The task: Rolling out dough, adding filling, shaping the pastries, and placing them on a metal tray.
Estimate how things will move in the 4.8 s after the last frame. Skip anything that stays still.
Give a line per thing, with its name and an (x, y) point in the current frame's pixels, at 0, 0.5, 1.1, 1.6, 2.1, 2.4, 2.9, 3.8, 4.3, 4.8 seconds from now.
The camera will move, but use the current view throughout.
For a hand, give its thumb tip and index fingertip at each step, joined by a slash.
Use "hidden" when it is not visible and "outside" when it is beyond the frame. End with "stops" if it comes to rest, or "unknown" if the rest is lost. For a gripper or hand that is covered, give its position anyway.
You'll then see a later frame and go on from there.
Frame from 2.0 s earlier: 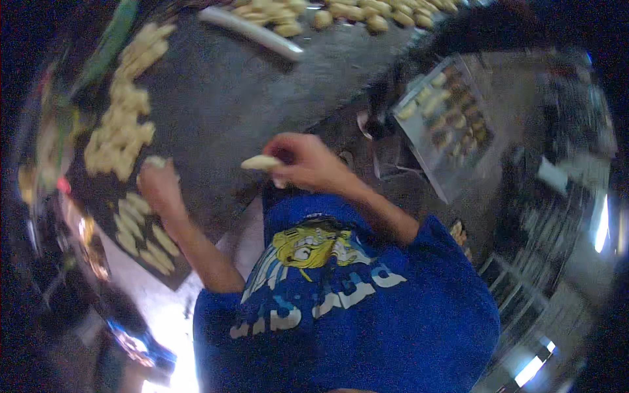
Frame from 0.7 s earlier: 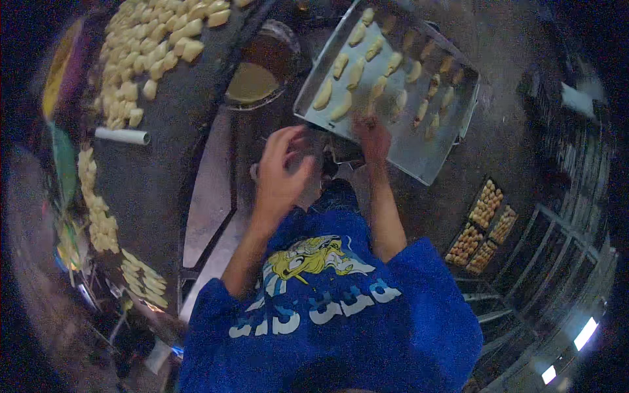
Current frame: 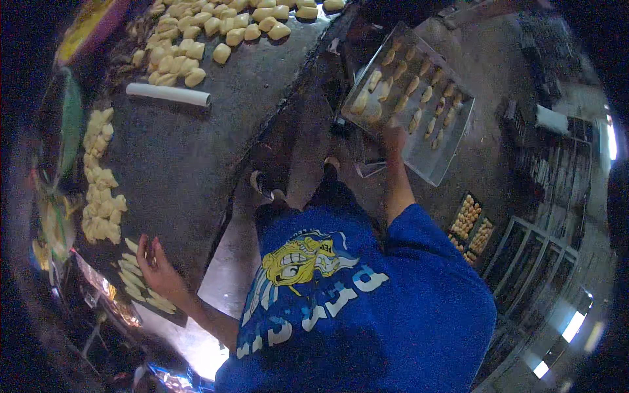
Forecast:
shaped pastry: hidden (163, 263) (171, 265) (173, 210) (450, 148) (415, 154) stops
shaped pastry: hidden (134, 247) (133, 236) (129, 245) (241, 160) (397, 151) (464, 162) (424, 156) (420, 158) (417, 160)
left hand: (154, 244)/(142, 237) (155, 293)/(149, 295) (143, 233)/(134, 241) (122, 242)/(115, 242) (224, 167)/(212, 143) (391, 149)/(384, 138) (438, 153)/(437, 150) (371, 151)/(370, 150) (366, 152)/(366, 149) (350, 150)/(350, 145)
right hand: (384, 128)/(390, 131) (201, 211)/(194, 199) (165, 260)/(164, 252) (172, 199)/(167, 195) (450, 145)/(453, 145) (427, 150)/(433, 153) (456, 167)/(457, 164) (404, 158)/(408, 158) (398, 166)/(408, 164) (407, 170)/(412, 166)

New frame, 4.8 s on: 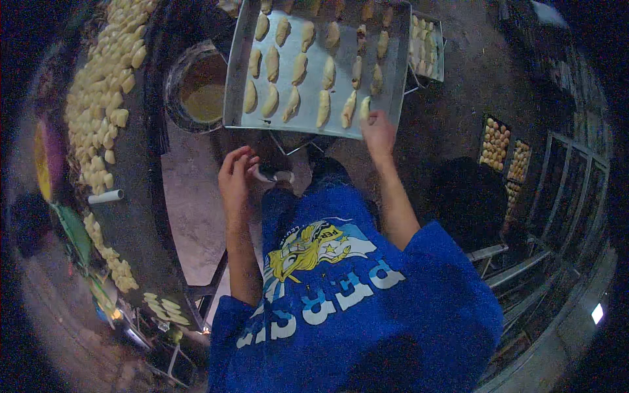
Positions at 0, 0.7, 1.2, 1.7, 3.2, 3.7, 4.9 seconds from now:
shaped pastry: (366, 109) (363, 122) (363, 122) (363, 122) (363, 122) hidden hidden
metal baking tray: (316, 61) (310, 61) (312, 66) (317, 65) (388, 46) (365, 41) (365, 41)
left hand: (243, 155)/(247, 147) (207, 183)/(213, 178) (199, 193)/(204, 189) (237, 189)/(237, 187) (289, 277)/(291, 278) (257, 263)/(257, 265) (139, 380)/(128, 373)
right hand: (361, 125)/(370, 116) (370, 118)/(381, 117) (385, 127)/(387, 131) (388, 143)/(383, 142) (396, 91)/(395, 91) (418, 107)/(414, 106) (132, 283)/(131, 281)

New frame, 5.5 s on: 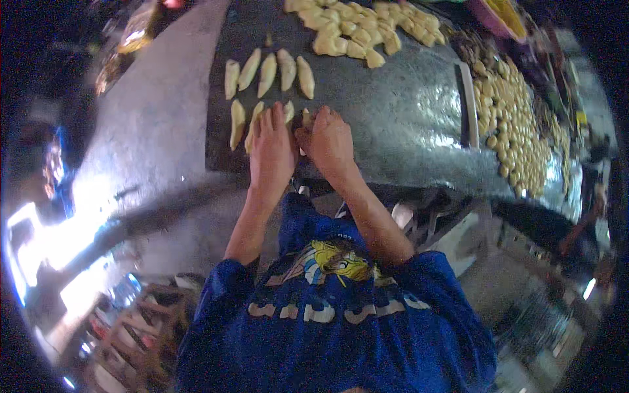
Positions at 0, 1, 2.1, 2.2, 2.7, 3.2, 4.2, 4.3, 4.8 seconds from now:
shaped pastry: (307, 120) (423, 241) (385, 212) stops
shaped pastry: (288, 114) (371, 192) (439, 246) (424, 237) (408, 231) stops
shaped pastry: (305, 76) (305, 76) (305, 76) (305, 76) (305, 76) (305, 76) (336, 69) (401, 128) (446, 251)
shaped pastry: (254, 126) (254, 126) (254, 126) (254, 126) (254, 126) (254, 126) (210, 76) (215, 72) (422, 210)
left hand: (287, 137)/(277, 107) (401, 207)/(398, 190) (432, 236)/(434, 233) (417, 227)/(417, 223) (371, 206)/(370, 202) (331, 177)/(332, 165) (206, 94)/(197, 85) (206, 80)/(194, 75) (400, 196)/(399, 189)
right hand: (301, 124)/(319, 118) (440, 252)/(446, 253) (445, 251)/(452, 254) (434, 247)/(441, 249) (425, 248)/(435, 248) (414, 205)/(417, 195) (342, 84)/(333, 78) (394, 144)/(390, 133) (436, 247)/(444, 248)

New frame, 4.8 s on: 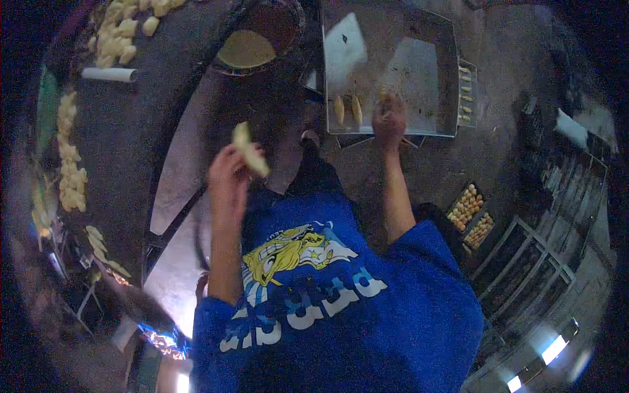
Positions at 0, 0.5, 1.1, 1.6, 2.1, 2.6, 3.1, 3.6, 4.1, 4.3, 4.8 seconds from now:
shaped pastry: (383, 103) (307, 104) stops
shaped pastry: (250, 150) (353, 108) (385, 102) (369, 103) (355, 104) (342, 105) stops
shaped pastry: (99, 224) (99, 224) (99, 224) (99, 224) (98, 230) (196, 141) (433, 97) (364, 103) (364, 103) (364, 103) (347, 110)
shaped pastry: hidden hidden hidden (138, 254) (136, 252) (132, 279) (275, 159) (346, 108) (381, 107) (368, 121) (368, 121)
left hand: (238, 156)/(240, 144) (337, 112)/(339, 111) (178, 203)/(183, 197) (126, 279)/(118, 285) (134, 269)/(127, 271) (126, 298)/(128, 285) (279, 164)/(279, 147) (338, 116)/(340, 109) (221, 157)/(224, 149) (183, 193)/(187, 185) (175, 215)/(179, 208)
right hand: (380, 104)/(389, 95) (346, 116)/(358, 105) (378, 115)/(390, 109) (120, 229)/(110, 220) (100, 235)/(101, 227) (227, 144)/(214, 139) (430, 108)/(433, 105) (342, 121)/(347, 114) (384, 110)/(394, 108) (368, 115)/(380, 112) (342, 116)/(355, 111)

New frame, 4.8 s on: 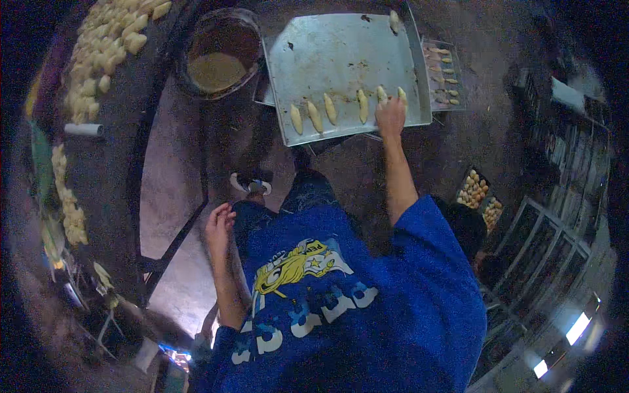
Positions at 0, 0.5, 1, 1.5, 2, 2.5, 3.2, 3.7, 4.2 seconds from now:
shaped pastry: (382, 96) (370, 110) stops
shaped pastry: (119, 307) (119, 307) (119, 307) (104, 283) (101, 275) (118, 151) (235, 103) stops
shaped pastry: hidden hidden hidden (109, 270) (110, 266) (86, 270) (228, 138) (253, 83) (270, 95)
left hand: (224, 210)/(226, 203) (218, 216)/(220, 208) (158, 267)/(153, 262) (114, 267)/(107, 268) (120, 268)/(116, 269) (91, 275)/(84, 263) (218, 140)/(230, 132) (201, 149)/(202, 139) (169, 221)/(172, 214)
right hand: (376, 103)/(387, 98) (326, 112)/(337, 101) (299, 102)/(304, 89) (115, 263)/(113, 254) (106, 263)/(108, 255) (136, 137)/(149, 114) (246, 131)/(254, 122) (250, 101)/(260, 88) (275, 112)/(287, 104)

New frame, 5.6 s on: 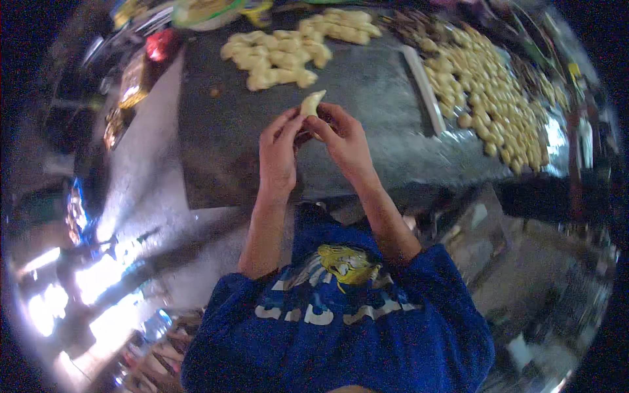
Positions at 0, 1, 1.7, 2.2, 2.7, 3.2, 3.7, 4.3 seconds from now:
shaped pastry: (313, 106) (470, 248) hidden hidden hidden hidden hidden hidden
dough lump: hidden hidden hidden (272, 104) (272, 104) (265, 99) (249, 98) (222, 128)
dough lump: hidden hidden hidden hidden (191, 83) (191, 83) (215, 81) (98, 76)
left hand: (297, 118)/(301, 108) (407, 236)/(406, 226) (394, 241)/(394, 231) (310, 171)/(308, 153) (246, 131)/(241, 121) (248, 96)/(241, 93) (233, 99)/(220, 94) (206, 139)/(207, 127)
right hand: (310, 119)/(312, 108) (456, 246)/(463, 248) (455, 257)/(460, 256) (399, 118)/(400, 109) (296, 96)/(297, 81) (268, 85)/(267, 74) (257, 84)/(244, 81) (210, 40)/(203, 24)

